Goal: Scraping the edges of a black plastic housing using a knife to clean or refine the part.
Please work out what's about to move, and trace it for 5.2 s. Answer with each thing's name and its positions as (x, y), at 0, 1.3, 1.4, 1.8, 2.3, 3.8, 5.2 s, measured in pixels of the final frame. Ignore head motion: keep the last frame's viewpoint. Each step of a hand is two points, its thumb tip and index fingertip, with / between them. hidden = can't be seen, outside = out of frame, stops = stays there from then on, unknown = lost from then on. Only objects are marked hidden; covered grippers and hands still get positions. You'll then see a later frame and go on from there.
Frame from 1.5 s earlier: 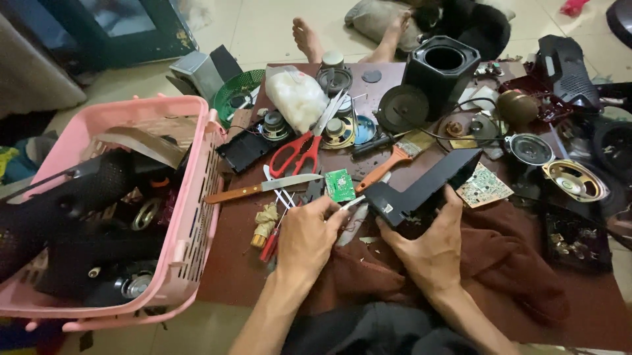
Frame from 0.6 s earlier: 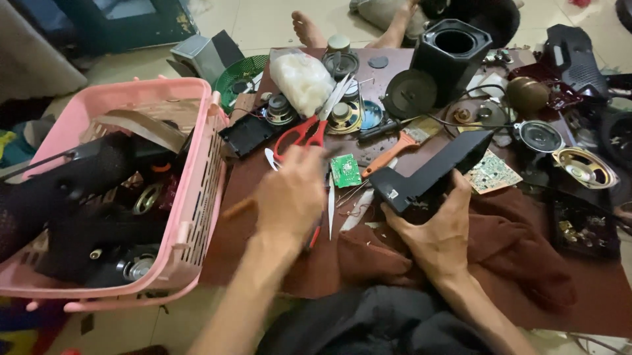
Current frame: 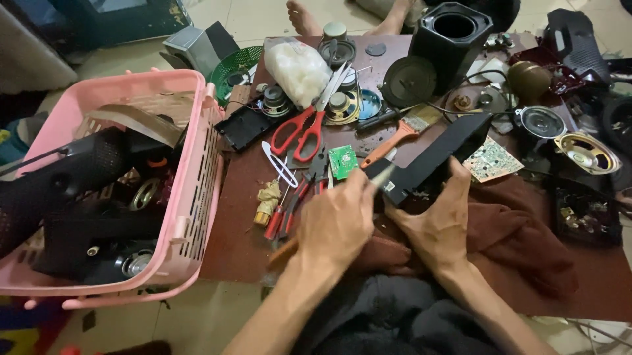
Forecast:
wooden-handled knife: (331, 214) (337, 205) (337, 203) (338, 202) (338, 201) (344, 203) (341, 196)
left hand: (373, 190)/(366, 193) (376, 182)/(368, 190) (372, 182)/(364, 189) (372, 180)/(364, 185) (375, 175)/(366, 181) (387, 183)/(379, 188) (383, 174)/(373, 179)

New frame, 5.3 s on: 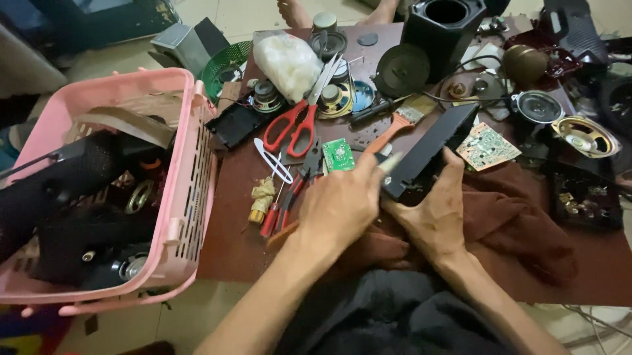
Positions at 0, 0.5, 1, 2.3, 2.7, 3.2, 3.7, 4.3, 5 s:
wooden-handled knife: (335, 199) (335, 204) (336, 201) (335, 206) (331, 205) (332, 207) (331, 207) (327, 205) (329, 211)
left hand: (375, 168)/(375, 176) (382, 190)/(378, 195) (378, 183)/(375, 186) (376, 185)/(371, 189) (374, 179)/(368, 186) (377, 178)/(376, 187) (373, 179)/(369, 185) (367, 178)/(360, 182) (370, 181)/(365, 186)

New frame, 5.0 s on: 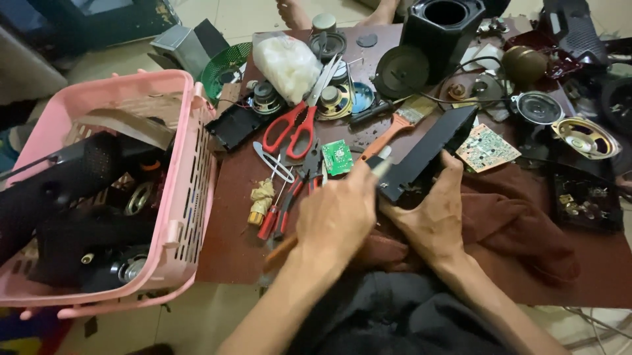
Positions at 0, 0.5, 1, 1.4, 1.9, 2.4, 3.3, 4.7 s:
black plastic housing: (425, 155) (427, 153) (427, 153) (423, 153) (424, 153) (423, 153) (426, 152) (411, 149)
wooden-handled knife: (330, 211) (330, 213) (335, 216) (325, 203) (329, 203) (327, 208) (338, 219) (328, 236)
left hand: (372, 180)/(367, 185) (376, 182)/(369, 188) (379, 189)/(374, 194) (363, 173)/(354, 179) (367, 173)/(359, 177) (366, 179)/(357, 184) (383, 190)/(373, 195) (362, 202)/(357, 217)
right hand: (389, 185)/(439, 144) (386, 184)/(436, 141) (391, 189)/(439, 142) (388, 190)/(440, 142) (386, 192)/(439, 143) (384, 193)/(442, 144) (388, 193)/(440, 143) (406, 199)/(410, 190)

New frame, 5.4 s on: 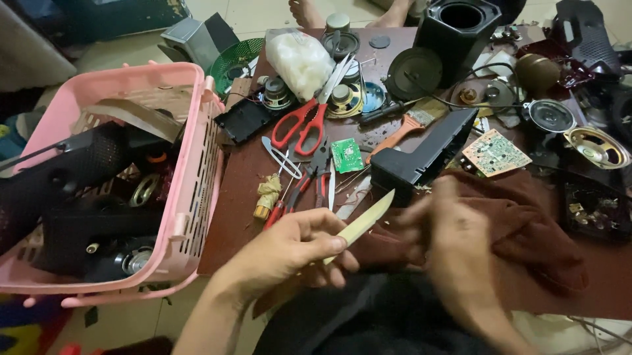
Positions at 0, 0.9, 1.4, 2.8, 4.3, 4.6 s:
black plastic housing: (425, 154) (425, 154) (419, 148) (416, 142) (418, 169) (421, 167)
wooden-handled knife: (328, 254) (315, 215) (326, 205) (329, 235) (306, 206) (307, 178)
left hand: (339, 244)/(351, 240) (366, 198)/(379, 197) (366, 173)/(374, 154) (364, 187)/(366, 172) (344, 178)/(359, 176) (346, 166)/(361, 169)
right hand: (445, 185)/(404, 229) (397, 193)/(380, 214) (394, 182)/(439, 149) (445, 156)/(427, 149) (419, 190)/(488, 147) (437, 184)/(478, 146)

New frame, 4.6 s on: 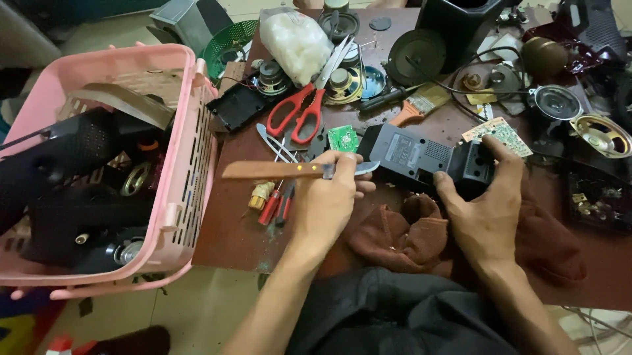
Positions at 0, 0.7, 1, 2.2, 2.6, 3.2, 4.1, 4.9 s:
black plastic housing: (427, 159) (426, 162) (429, 160) (417, 161) (424, 158) (418, 152) (414, 151) (413, 148)
wooden-handled knife: (306, 171) (324, 166) (329, 174) (312, 190) (312, 192) (353, 240) (370, 210) (311, 195)
left hand: (347, 158)/(363, 161) (360, 154)/(370, 160) (380, 164)/(380, 168) (359, 169)/(363, 172) (374, 187)/(373, 185) (367, 203)/(371, 196) (372, 188)/(371, 184) (368, 181)/(370, 178)
right hand: (443, 177)/(488, 137) (446, 175)/(488, 137) (449, 176)/(495, 137) (395, 208)/(410, 155) (384, 202)/(477, 134) (383, 206)/(420, 148) (391, 213)/(414, 147) (381, 208)/(419, 148)

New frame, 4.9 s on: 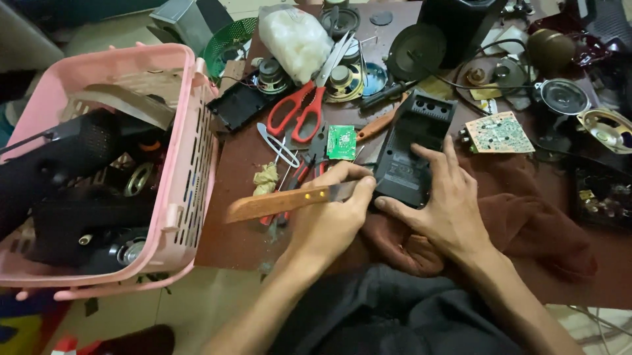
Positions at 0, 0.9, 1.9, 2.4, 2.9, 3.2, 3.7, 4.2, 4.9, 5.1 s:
wooden-handled knife: (310, 196) (316, 188) (313, 206) (311, 202) (309, 176) (305, 185) (305, 169) (308, 168) (319, 183) (317, 178)
left hand: (366, 182)/(369, 179) (364, 184)/(367, 180) (364, 188)/(366, 186) (362, 181)/(363, 187) (361, 175)/(362, 181) (358, 176)/(362, 182) (361, 170)/(362, 179) (362, 169)/(363, 177) (368, 171)/(367, 179) (369, 174)/(367, 178)

